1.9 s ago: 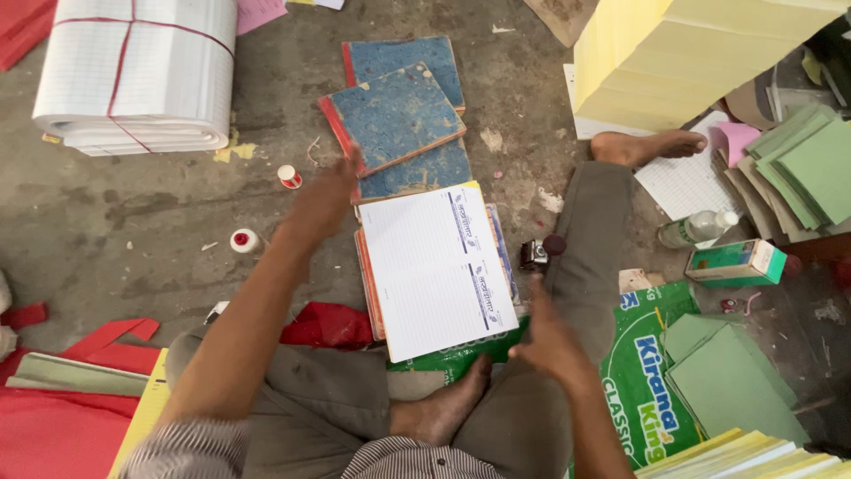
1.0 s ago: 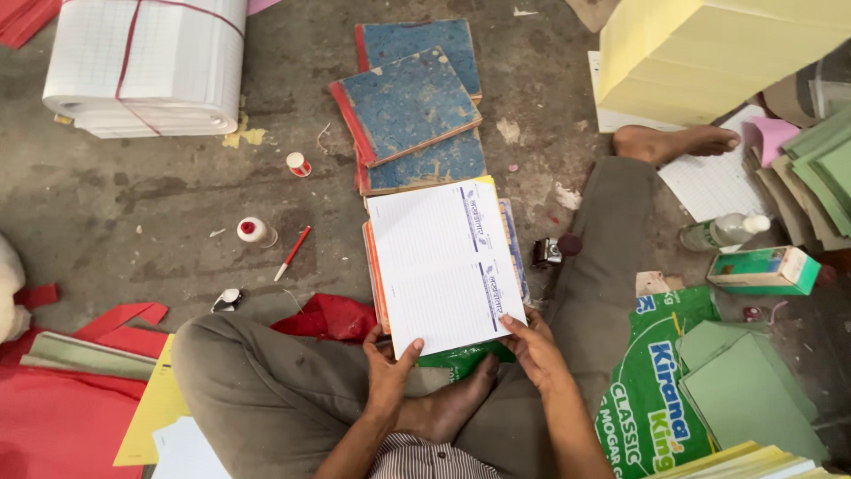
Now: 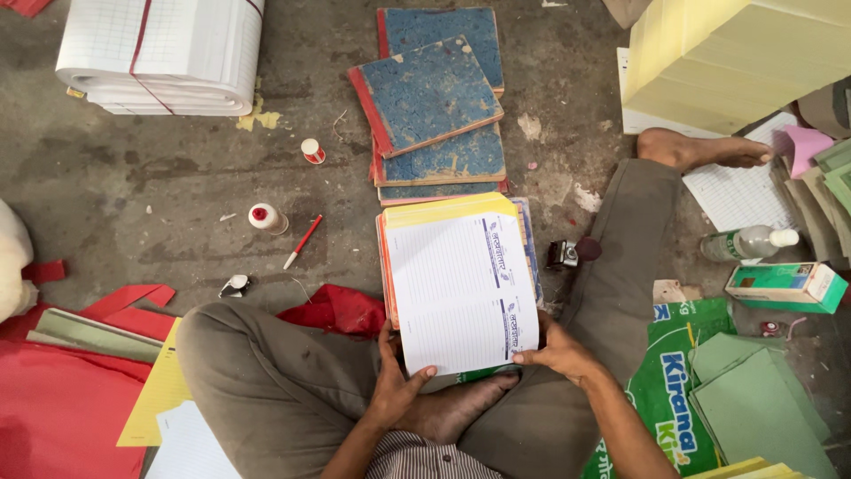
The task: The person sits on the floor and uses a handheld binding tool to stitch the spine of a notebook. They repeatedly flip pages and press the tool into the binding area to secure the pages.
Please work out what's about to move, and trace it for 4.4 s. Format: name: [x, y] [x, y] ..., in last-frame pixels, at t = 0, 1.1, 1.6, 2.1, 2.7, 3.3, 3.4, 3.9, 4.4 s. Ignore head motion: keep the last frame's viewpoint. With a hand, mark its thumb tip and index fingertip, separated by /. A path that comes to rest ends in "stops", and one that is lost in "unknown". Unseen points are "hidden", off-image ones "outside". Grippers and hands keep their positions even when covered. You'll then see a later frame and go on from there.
stack of white and yellow printed sheets: [460, 286] [471, 291] [478, 300] [473, 289] [468, 287] [465, 289] [463, 289] [464, 284] [472, 289]
left hand: [433, 368]/[385, 322] [429, 374]/[388, 319] [433, 390]/[395, 322] [441, 320]/[389, 286] [437, 326]/[394, 290] [436, 327]/[382, 286] [431, 324]/[370, 282] [417, 330]/[370, 291] [400, 328]/[356, 292]
right hand: [513, 361]/[518, 312] [519, 348]/[521, 319] [521, 355]/[511, 335] [531, 290]/[547, 257] [534, 274]/[534, 251] [545, 259]/[556, 242] [531, 273]/[544, 245] [522, 280]/[533, 234] [542, 274]/[542, 271]

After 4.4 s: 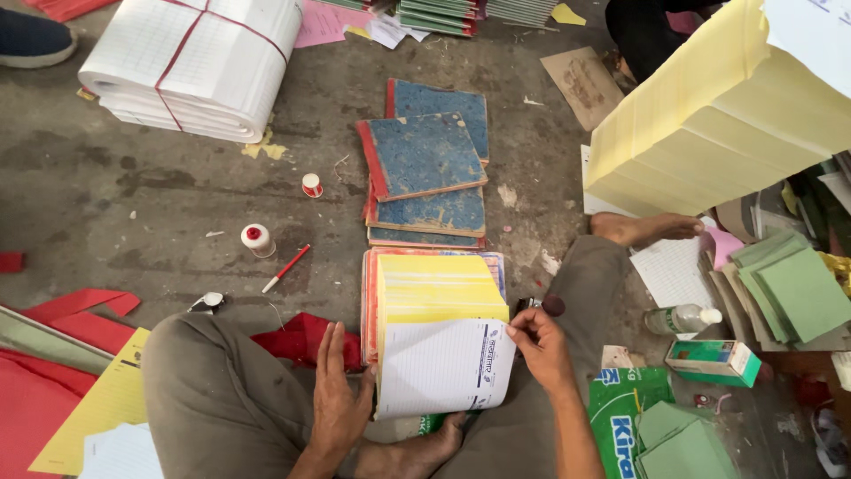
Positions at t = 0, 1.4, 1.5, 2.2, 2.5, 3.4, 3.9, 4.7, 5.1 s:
stack of white and yellow printed sheets: [443, 337] [441, 335] [442, 335] [442, 333] [457, 346] [475, 361] [444, 339] [433, 348] [446, 339]
left hand: [374, 366]/[336, 326] [420, 342]/[390, 296] [415, 339]/[383, 294] [393, 318]/[374, 286] [420, 293]/[394, 260] [511, 316]/[516, 286] [481, 335]/[478, 312] [394, 342]/[371, 301] [399, 331]/[376, 291]
right hand: [507, 328]/[507, 325] [501, 305]/[503, 297] [516, 304]/[524, 292] [427, 395]/[420, 360] [432, 413]/[431, 371] [729, 271]/[773, 241] [460, 354]/[466, 322] [407, 427]/[416, 379] [413, 414]/[419, 376]

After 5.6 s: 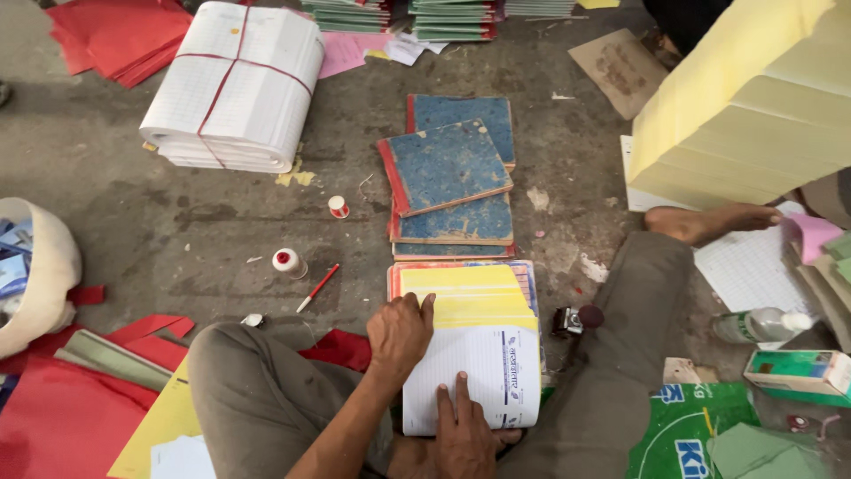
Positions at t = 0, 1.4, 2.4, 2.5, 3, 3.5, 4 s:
stack of white and yellow printed sheets: [469, 349] [455, 328] [461, 353] [461, 355] [466, 355] [460, 322] [461, 339]
left hand: [431, 297]/[414, 313] [426, 355]/[421, 365] [410, 318]/[402, 290] [408, 321]/[398, 290] [429, 308]/[422, 331] [435, 311]/[430, 325] [438, 313]/[430, 329]
right hand: [437, 417]/[445, 387] [442, 352]/[444, 344] [434, 418]/[440, 377] [432, 419]/[440, 378] [430, 429]/[437, 386] [468, 259]/[454, 234] [477, 257]/[458, 244]

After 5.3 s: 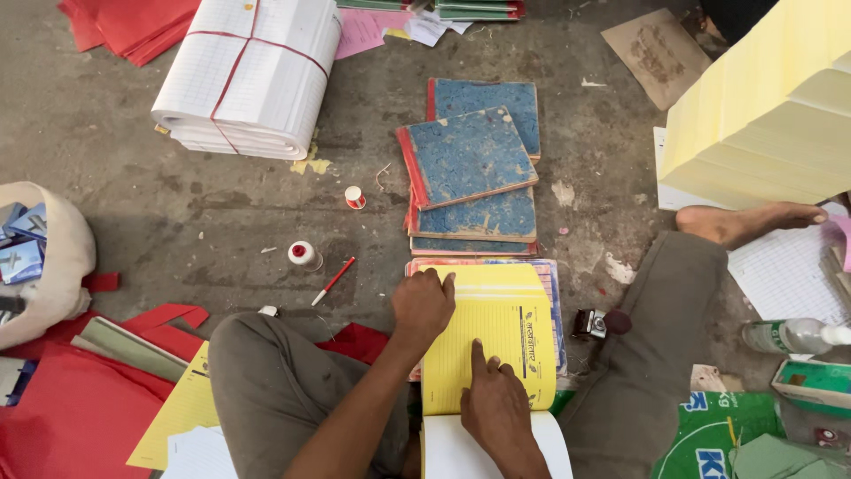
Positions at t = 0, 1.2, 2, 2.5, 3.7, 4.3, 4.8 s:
left hand: [449, 277]/[436, 287] [453, 322]/[447, 341] [443, 287]/[436, 274] [438, 294]/[425, 268] [452, 281]/[448, 300] [464, 279]/[454, 294] [447, 297]/[439, 285]
right hand: [467, 395]/[481, 342] [487, 318]/[476, 339] [482, 342]/[474, 348] [484, 346]/[475, 355] [491, 368]/[484, 356] [494, 342]/[483, 349] [490, 340]/[494, 337]

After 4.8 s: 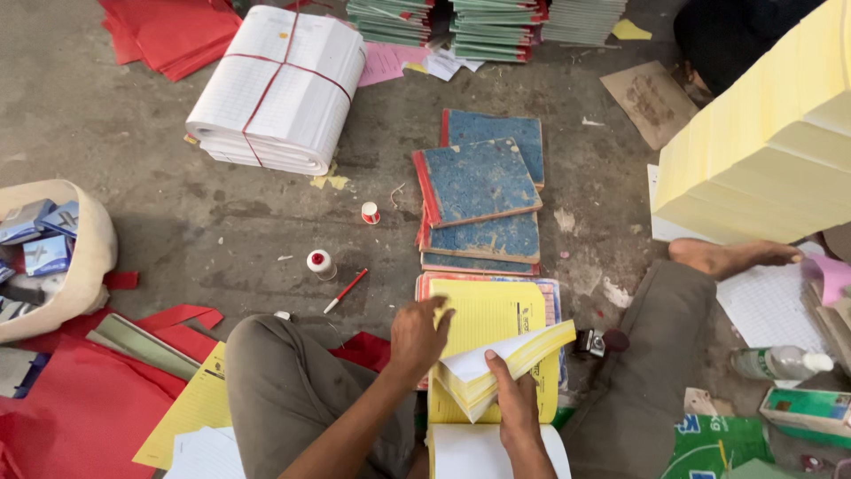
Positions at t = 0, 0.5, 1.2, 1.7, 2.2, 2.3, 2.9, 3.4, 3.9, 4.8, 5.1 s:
stack of white and yellow printed sheets: [493, 363] [494, 362] [493, 362] [491, 353] [498, 369] [498, 369] [489, 363] [493, 353] [505, 369] [513, 351] [510, 338]
left hand: [452, 316]/[445, 305] [438, 302]/[428, 275] [463, 292]/[453, 312] [466, 295]/[458, 309] [407, 302]/[402, 297] [395, 345]/[394, 336] [388, 394]/[386, 378] [395, 336]/[390, 325] [412, 232]/[411, 206] [424, 227]/[429, 198] [416, 268]/[406, 256]
right hand: [490, 360]/[493, 358] [490, 356]/[491, 358] [494, 377]/[494, 372] [493, 384]/[494, 376] [633, 420]/[611, 405] [697, 413]/[685, 401] [675, 373]/[661, 371] [505, 385]/[537, 354] [495, 391]/[514, 390] [510, 407]/[542, 373] [589, 368]/[621, 335]

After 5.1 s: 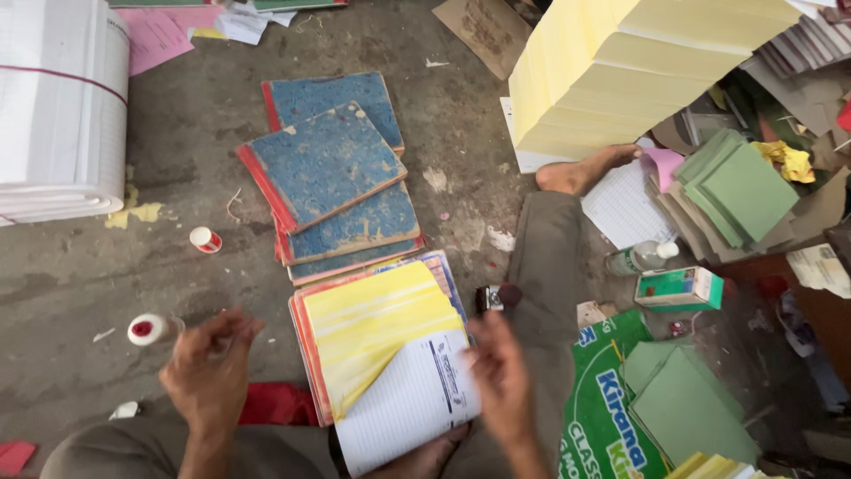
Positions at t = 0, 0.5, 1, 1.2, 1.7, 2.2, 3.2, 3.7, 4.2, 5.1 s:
stack of white and yellow printed sheets: [390, 362] [390, 402] [387, 402] [393, 385] [397, 387] [400, 380] [396, 374] [395, 378] [400, 373] [408, 385]
metal stamping tool with dark red knob: [499, 298] [488, 312] [501, 358] [475, 372] [463, 385] [462, 382] [446, 368] [504, 374] [459, 386] [480, 358]
left hand: [253, 326]/[233, 315] [330, 473]/[321, 470] [408, 441]/[397, 398] [349, 363]/[339, 330] [354, 454]/[365, 422] [348, 442]/[358, 405] [354, 435]/[359, 400] [348, 439]/[353, 400] [348, 436]/[352, 394] [361, 426]/[368, 392]
right hand: [474, 363]/[495, 315] [490, 315]/[495, 298] [496, 377]/[505, 361] [466, 393]/[471, 374] [451, 403]/[450, 384] [442, 406]/[448, 383] [432, 372]/[426, 354] [496, 383]/[499, 373] [448, 391]/[445, 381] [464, 357]/[462, 345]

